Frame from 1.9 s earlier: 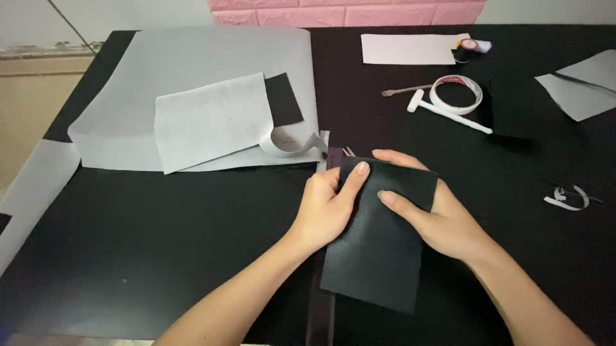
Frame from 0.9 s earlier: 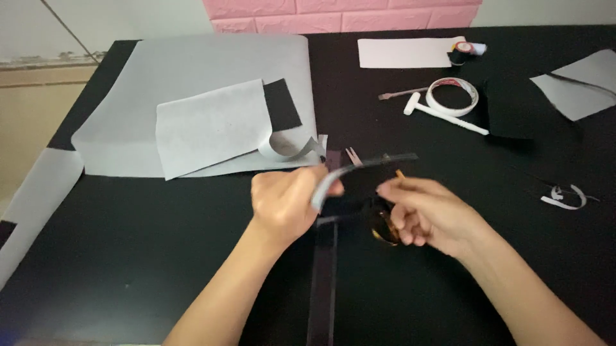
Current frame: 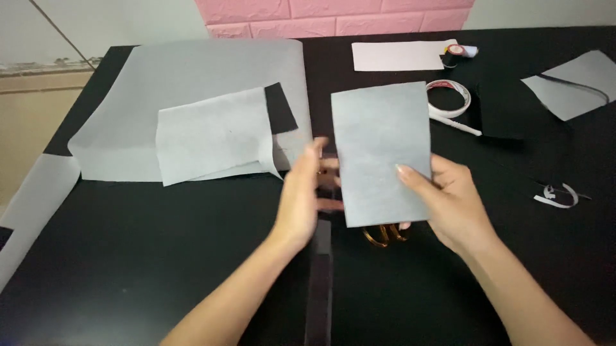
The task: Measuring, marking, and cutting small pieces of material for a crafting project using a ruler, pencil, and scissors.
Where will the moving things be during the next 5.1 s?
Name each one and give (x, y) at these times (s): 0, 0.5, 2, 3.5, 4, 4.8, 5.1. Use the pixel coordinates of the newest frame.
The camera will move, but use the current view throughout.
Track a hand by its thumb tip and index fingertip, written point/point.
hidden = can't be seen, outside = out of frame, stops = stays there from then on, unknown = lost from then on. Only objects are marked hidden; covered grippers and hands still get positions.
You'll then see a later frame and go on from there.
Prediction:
large black and gray leather rectangle: (382, 154) (365, 159) (277, 111) (280, 112) (293, 116) (269, 106) (271, 107)
scissors with amber handles: (382, 234) (382, 234) (367, 186) (375, 179) (370, 183) (364, 191) (363, 189)
left hand: (311, 149)/(325, 141) (355, 172)/(353, 207) (271, 136)/(290, 165) (274, 136)/(290, 163) (286, 140)/(300, 171) (267, 133)/(286, 160) (269, 135)/(287, 161)
right hand: (398, 169)/(389, 165) (376, 181)/(372, 184) (368, 212)/(355, 188) (373, 200)/(361, 193) (366, 208)/(358, 186) (363, 211)/(351, 208) (360, 215)/(350, 198)

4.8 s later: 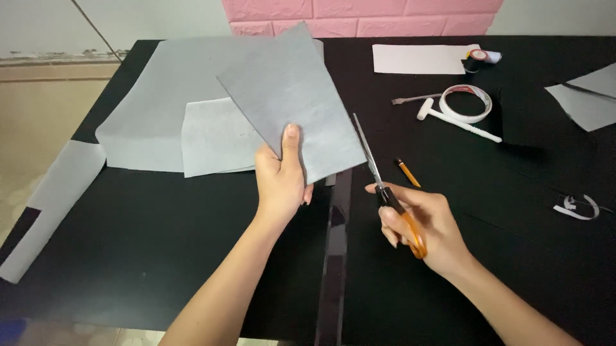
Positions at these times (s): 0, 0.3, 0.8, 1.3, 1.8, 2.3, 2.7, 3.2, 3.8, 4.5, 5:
large black and gray leather rectangle: (293, 103) (295, 103) (292, 102) (295, 103) (296, 104) (297, 104) (296, 105) (295, 104) (315, 114) stops
left hand: (289, 128)/(306, 157) (290, 131)/(306, 157) (287, 128)/(303, 157) (292, 130)/(308, 159) (291, 130)/(308, 157) (292, 131)/(307, 159) (291, 130)/(307, 158) (291, 129)/(304, 158) (307, 137)/(319, 165) stops
right hand: (380, 210)/(367, 207) (376, 214)/(366, 197) (372, 221)/(369, 191) (375, 215)/(371, 190) (375, 216)/(370, 191) (375, 215)/(369, 195) (373, 219)/(370, 190) (377, 210)/(375, 184) (373, 209)/(367, 192) stops

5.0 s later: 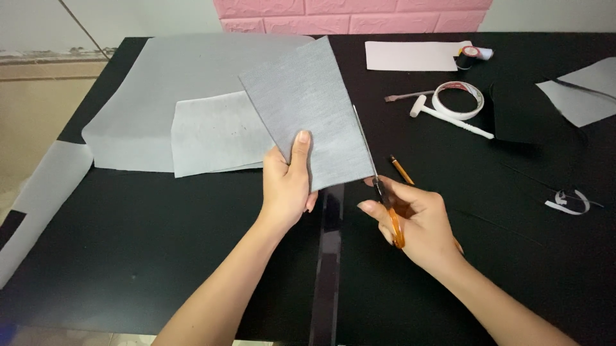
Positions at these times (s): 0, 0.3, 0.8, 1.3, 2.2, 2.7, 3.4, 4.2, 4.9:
large black and gray leather rectangle: (307, 112) (307, 113) (295, 106) (287, 103) (282, 101) (281, 102) (321, 122) (361, 157) (298, 113)
small black and gray leather square: hidden hidden hidden hidden hidden hidden hidden (411, 182) (394, 165)
scissors with amber handles: (377, 183) (380, 182) (380, 184) (374, 189) (374, 191) (370, 190) (441, 151) (440, 170) (460, 204)
left hand: (299, 135)/(315, 165) (299, 136)/(311, 164) (290, 137)/(306, 165) (284, 134)/(303, 163) (279, 132)/(301, 165) (278, 131)/(297, 159) (315, 134)/(314, 172) (339, 159)/(342, 159) (278, 119)/(288, 118)
right hand: (365, 209)/(364, 188) (366, 209)/(368, 188) (371, 206)/(368, 188) (366, 214)/(363, 190) (366, 215)/(362, 191) (362, 217)/(361, 193) (423, 160)/(452, 138) (445, 189)/(452, 148) (426, 159)/(419, 134)

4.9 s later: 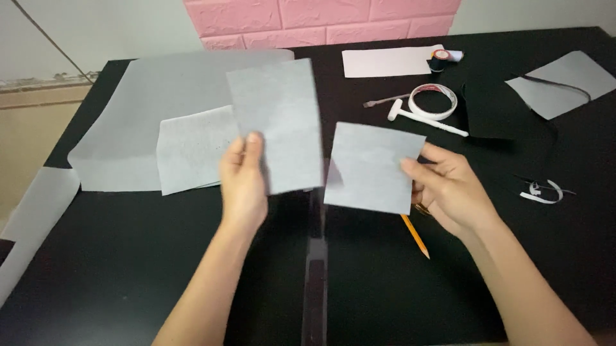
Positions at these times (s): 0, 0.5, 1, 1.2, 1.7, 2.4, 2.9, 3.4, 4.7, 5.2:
large black and gray leather rectangle: (277, 125) (338, 156) (341, 144) (339, 133) (332, 245) (214, 246) (224, 255) (310, 250) (391, 248) (392, 253)
small black and gray leather square: (372, 168) (346, 154) (347, 195) (340, 184) (378, 156) (361, 259) (326, 240) (357, 259) hidden hidden
left hand: (259, 131)/(269, 130) (308, 156)/(323, 144) (309, 162)/(329, 151) (308, 160)/(324, 149) (321, 227)/(326, 190) (279, 239)/(284, 226) (222, 236)/(214, 226) (317, 268)/(317, 272) (372, 197)/(385, 191) (354, 202)/(372, 197)
right hand: (401, 160)/(394, 137) (399, 186)/(364, 174) (393, 198)/(360, 211) (386, 196)/(353, 200) (394, 163)/(393, 145) (389, 252)/(383, 219) (364, 236)/(360, 208) (368, 246)/(360, 240) (392, 208)/(400, 197) (403, 210)/(403, 196)

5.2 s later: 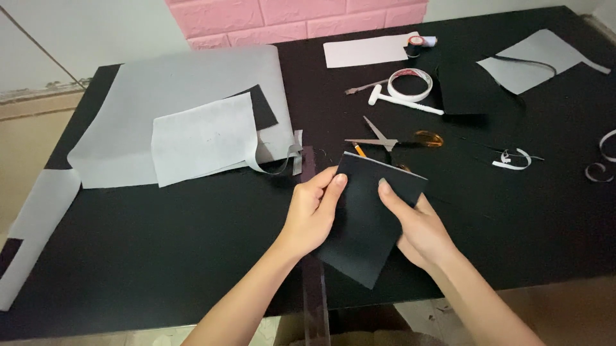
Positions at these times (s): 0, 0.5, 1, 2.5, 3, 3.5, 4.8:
large black and gray leather rectangle: (371, 219) (367, 220) (363, 227) (359, 224) (358, 227) (363, 222) (224, 220)
left hand: (337, 179)/(354, 174) (345, 178)/(356, 167) (338, 175)/(339, 160) (331, 169)/(337, 159) (332, 172)/(335, 159) (340, 192)/(342, 177) (214, 207)/(207, 181)
right hand: (380, 181)/(383, 171) (383, 180)/(384, 173) (384, 190)/(381, 183) (363, 187)/(365, 185) (371, 188)/(366, 179) (370, 184)/(385, 193) (390, 223)/(390, 212)

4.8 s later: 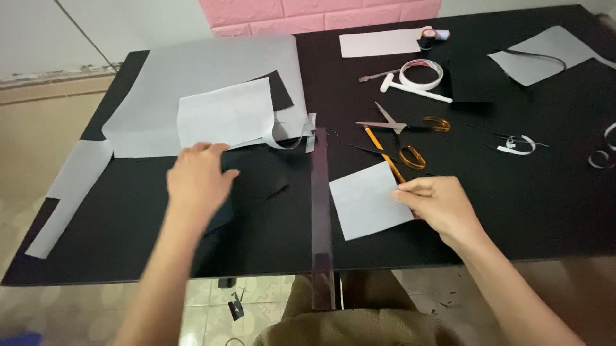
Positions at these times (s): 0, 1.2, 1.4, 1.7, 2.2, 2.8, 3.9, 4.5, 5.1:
large black and gray leather rectangle: (241, 187) (228, 183) stops
small black and gray leather square: (371, 200) (350, 214) (350, 194) (349, 186) stops
translucent purple ruler: (321, 215) (294, 194) (283, 173) (334, 237) (331, 231) (319, 228) (315, 243) stops
orange pencil: (387, 159) (387, 159) (387, 159) (387, 159) (387, 159) (387, 159) (396, 156) (358, 127) (383, 122)
left hand: (233, 174)/(227, 150) (291, 206)/(285, 194) (271, 184)/(271, 166) (336, 231)/(345, 209) (335, 220)/(320, 157) (327, 233)/(326, 178) (324, 230)/(326, 187) (325, 229)/(325, 184) (326, 237)/(325, 189)
right hand: (394, 195)/(396, 187) (365, 230)/(360, 205) (362, 214)/(364, 189) (362, 209)/(362, 182) (365, 204)/(364, 178) (366, 203)/(363, 175) (408, 171)/(414, 167) (367, 157)/(364, 151) (358, 125)/(348, 139)

